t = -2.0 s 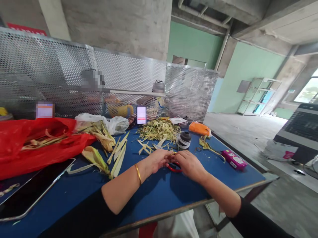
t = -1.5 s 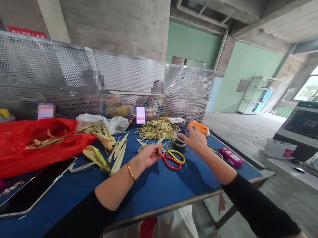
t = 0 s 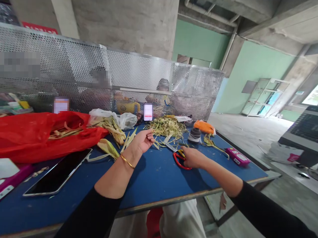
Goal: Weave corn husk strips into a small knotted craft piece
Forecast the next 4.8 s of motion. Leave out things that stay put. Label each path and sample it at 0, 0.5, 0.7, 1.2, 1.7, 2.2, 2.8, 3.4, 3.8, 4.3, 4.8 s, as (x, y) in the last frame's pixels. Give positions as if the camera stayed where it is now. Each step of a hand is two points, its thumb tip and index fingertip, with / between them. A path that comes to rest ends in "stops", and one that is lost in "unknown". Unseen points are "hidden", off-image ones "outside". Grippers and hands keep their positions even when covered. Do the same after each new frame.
red and yellow scissors: (179, 157) (198, 163) (192, 158) (188, 153) (194, 152) stops
knotted corn husk piece: (152, 137) (153, 138) (154, 138) (156, 141) (169, 139) (160, 141) (157, 140) (159, 136) stops
length of thin white thread: hidden hidden hidden hidden hidden (168, 152) (172, 163) stops
left hand: (153, 130)/(150, 131) (154, 130)/(151, 131) (154, 130)/(151, 131) (158, 131)/(154, 132) (171, 140)/(167, 143) (165, 137)/(161, 139) (161, 131)/(158, 131) (162, 132)/(162, 132) (163, 130)/(162, 133) (165, 133)/(163, 134) (163, 133)/(162, 135)
right hand: (186, 164)/(180, 153) (196, 156)/(193, 162) (192, 147)/(188, 157) (182, 150)/(183, 151) (169, 152)/(164, 143) (177, 152)/(178, 156) (182, 154)/(173, 149) (159, 132)/(160, 137) (162, 134)/(162, 138) (162, 136)/(164, 137) (159, 136)/(162, 136)

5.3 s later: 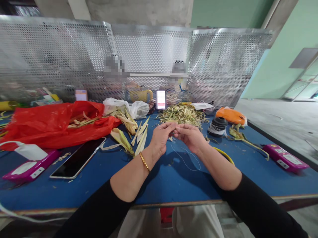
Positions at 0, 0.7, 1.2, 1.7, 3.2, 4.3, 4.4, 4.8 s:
red and yellow scissors: (221, 153) (221, 153) (221, 153) (221, 153) (221, 153) (221, 153) (221, 153) (211, 155)
knotted corn husk piece: (174, 131) (166, 132) (168, 133) (173, 130) (175, 130) (174, 129) (175, 130) (178, 132)
left hand: (179, 124)/(177, 126) (161, 120)/(159, 123) (167, 131)/(160, 125) (171, 128)/(169, 127) (175, 130)/(177, 130) (174, 124)/(173, 126) (174, 124)/(174, 126) (179, 127)/(177, 129)
right hand: (175, 128)/(176, 128) (180, 123)/(183, 125) (176, 129)/(179, 131) (175, 129)/(177, 131) (178, 128)/(179, 130) (179, 132)/(177, 130) (190, 138)/(189, 135) (215, 158)/(211, 147)

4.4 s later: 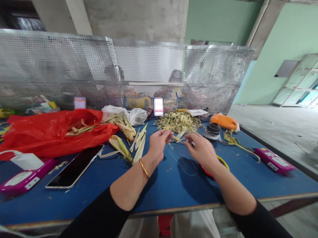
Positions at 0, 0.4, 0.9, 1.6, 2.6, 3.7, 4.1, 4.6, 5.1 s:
red and yellow scissors: (212, 167) (206, 159) (222, 157) (204, 158) (203, 158) (207, 160) (216, 158) stops
knotted corn husk piece: (172, 136) (175, 137) (176, 137) (179, 136) (179, 137) (181, 136) (179, 136) (173, 137) (172, 137)
left hand: (172, 130)/(171, 133) (176, 133)/(174, 135) (176, 133)/(175, 134) (184, 138)/(181, 140) (183, 138)/(179, 139) (181, 137)/(180, 136) (182, 139)/(179, 137) (176, 139)/(172, 139) (166, 130)/(166, 134)
right hand: (186, 143)/(185, 140) (211, 162)/(207, 151) (213, 159)/(208, 148) (193, 161)/(191, 148) (193, 156)/(191, 151) (206, 158)/(205, 152) (179, 138)/(177, 136) (173, 139)/(174, 139) (178, 135)/(179, 135)

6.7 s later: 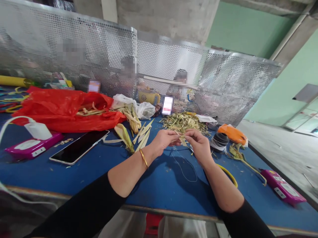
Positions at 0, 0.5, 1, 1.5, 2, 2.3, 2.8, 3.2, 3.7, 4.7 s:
knotted corn husk piece: (182, 138) (181, 138) (183, 141) (183, 140) (183, 138) (182, 140) (181, 142) (182, 145) (183, 137) (184, 137)
left hand: (181, 136)/(182, 137) (181, 137)/(184, 140) (185, 139)/(185, 141) (185, 139)/(185, 140) (182, 134)/(180, 136) (183, 138)/(183, 141) (180, 146)/(181, 150) (182, 147)/(182, 151) (190, 143)/(186, 138) (189, 140)/(185, 138)
right hand: (185, 136)/(185, 137) (182, 138)/(183, 139) (182, 139)/(185, 139) (184, 137)/(184, 138) (187, 140)/(185, 135) (185, 139)/(183, 143) (184, 141)/(179, 140) (183, 142)/(183, 144) (187, 137)/(188, 139) (187, 137)/(188, 141)

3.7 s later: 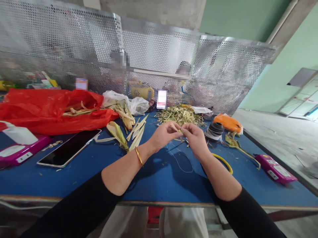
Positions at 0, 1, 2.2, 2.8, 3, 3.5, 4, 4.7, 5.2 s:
left hand: (184, 135)/(181, 131) (183, 132)/(179, 130) (179, 131)/(176, 132) (180, 132)/(178, 136) (181, 133)/(178, 137) (182, 131)/(177, 131) (179, 133)/(176, 132) (182, 134)/(178, 135) (181, 135)/(178, 135)

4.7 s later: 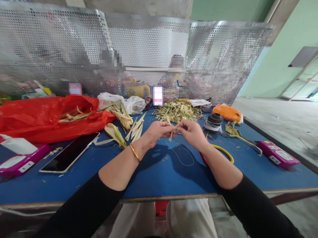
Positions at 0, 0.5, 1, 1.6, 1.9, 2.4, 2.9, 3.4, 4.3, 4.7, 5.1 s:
knotted corn husk piece: (172, 130) (172, 129) (171, 130) (175, 128) (171, 129) (172, 131) (175, 127) (170, 132) (173, 126) (159, 129) (160, 130)
left hand: (179, 128)/(175, 130) (178, 129)/(175, 130) (175, 128)/(174, 130) (177, 133)/(176, 133) (174, 128)/(173, 130) (177, 129)/(175, 131) (175, 132)/(175, 135) (175, 131)/(175, 133) (173, 129)/(171, 133) (164, 128)/(164, 131) (166, 128)/(167, 131)
right hand: (178, 129)/(177, 131) (178, 129)/(178, 131) (177, 127)/(173, 129) (177, 131)/(179, 134) (176, 128)/(175, 127) (178, 127)/(177, 131) (174, 130)/(180, 134) (177, 128)/(174, 131) (176, 128)/(177, 131) (175, 151)/(175, 151) (173, 139)/(174, 141)

